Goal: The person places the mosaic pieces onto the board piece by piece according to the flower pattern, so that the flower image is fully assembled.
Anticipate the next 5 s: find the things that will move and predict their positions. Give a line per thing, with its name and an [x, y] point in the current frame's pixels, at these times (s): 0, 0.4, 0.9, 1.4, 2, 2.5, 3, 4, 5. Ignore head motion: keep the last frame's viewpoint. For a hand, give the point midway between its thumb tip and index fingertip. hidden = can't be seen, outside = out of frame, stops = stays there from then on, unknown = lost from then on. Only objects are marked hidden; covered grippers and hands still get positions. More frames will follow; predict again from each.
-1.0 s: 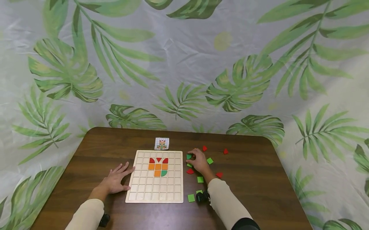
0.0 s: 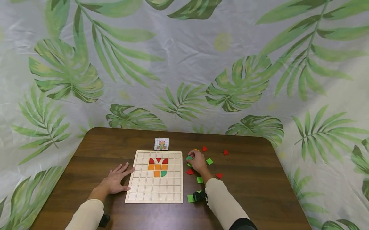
teal quarter-circle tile: [189, 158] [189, 159] [183, 159] [172, 161] [157, 166] [151, 171] stops
right hand: [190, 157] [190, 158] [184, 160] [172, 161] [159, 166] [154, 169] stops

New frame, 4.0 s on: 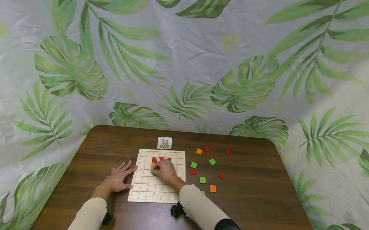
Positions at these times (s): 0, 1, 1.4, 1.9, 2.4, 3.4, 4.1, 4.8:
right hand: [156, 170] [157, 171] [157, 171] [157, 171] [168, 167] [195, 163] [196, 164] [198, 163]

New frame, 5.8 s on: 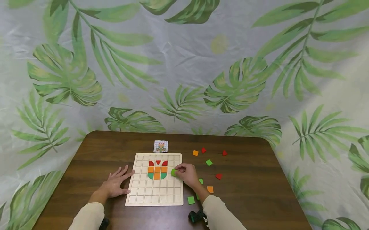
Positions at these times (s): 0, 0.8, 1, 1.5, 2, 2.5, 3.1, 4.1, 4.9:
light green square tile: [174, 172] [158, 180] [157, 181] stops
right hand: [177, 170] [162, 177] [161, 178] [159, 180] [159, 182] [159, 182] [170, 176] [198, 178] [202, 181]

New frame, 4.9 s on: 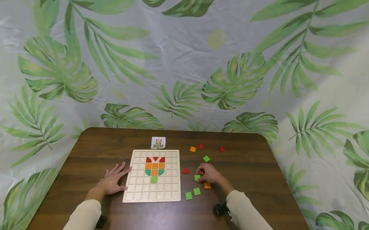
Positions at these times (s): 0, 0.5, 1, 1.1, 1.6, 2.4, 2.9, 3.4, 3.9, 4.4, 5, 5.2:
light green square tile: [197, 178] [197, 176] [193, 174] [191, 173] [179, 172] [163, 176] [157, 180] [154, 184] [153, 187] stops
right hand: [199, 178] [199, 176] [194, 173] [192, 173] [182, 170] [167, 173] [161, 177] [157, 181] [156, 184] [156, 186] [157, 185] [162, 180]

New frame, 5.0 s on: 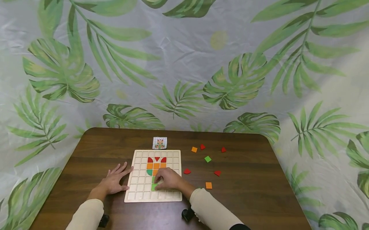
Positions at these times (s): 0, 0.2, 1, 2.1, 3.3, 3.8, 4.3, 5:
light green square tile: [208, 159] [208, 159] hidden [208, 159] [208, 158] [202, 162] [188, 167] [166, 178]
right hand: [158, 185] [164, 180] [200, 159] [210, 159] [209, 158] [204, 161] [191, 166] [170, 177]

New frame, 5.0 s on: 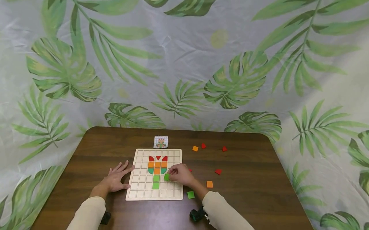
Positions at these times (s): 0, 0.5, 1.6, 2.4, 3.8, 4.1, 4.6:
light green square tile: [167, 177] [157, 187] [155, 193] stops
right hand: [171, 176] [161, 185] [159, 191] [159, 190] [189, 169] stops

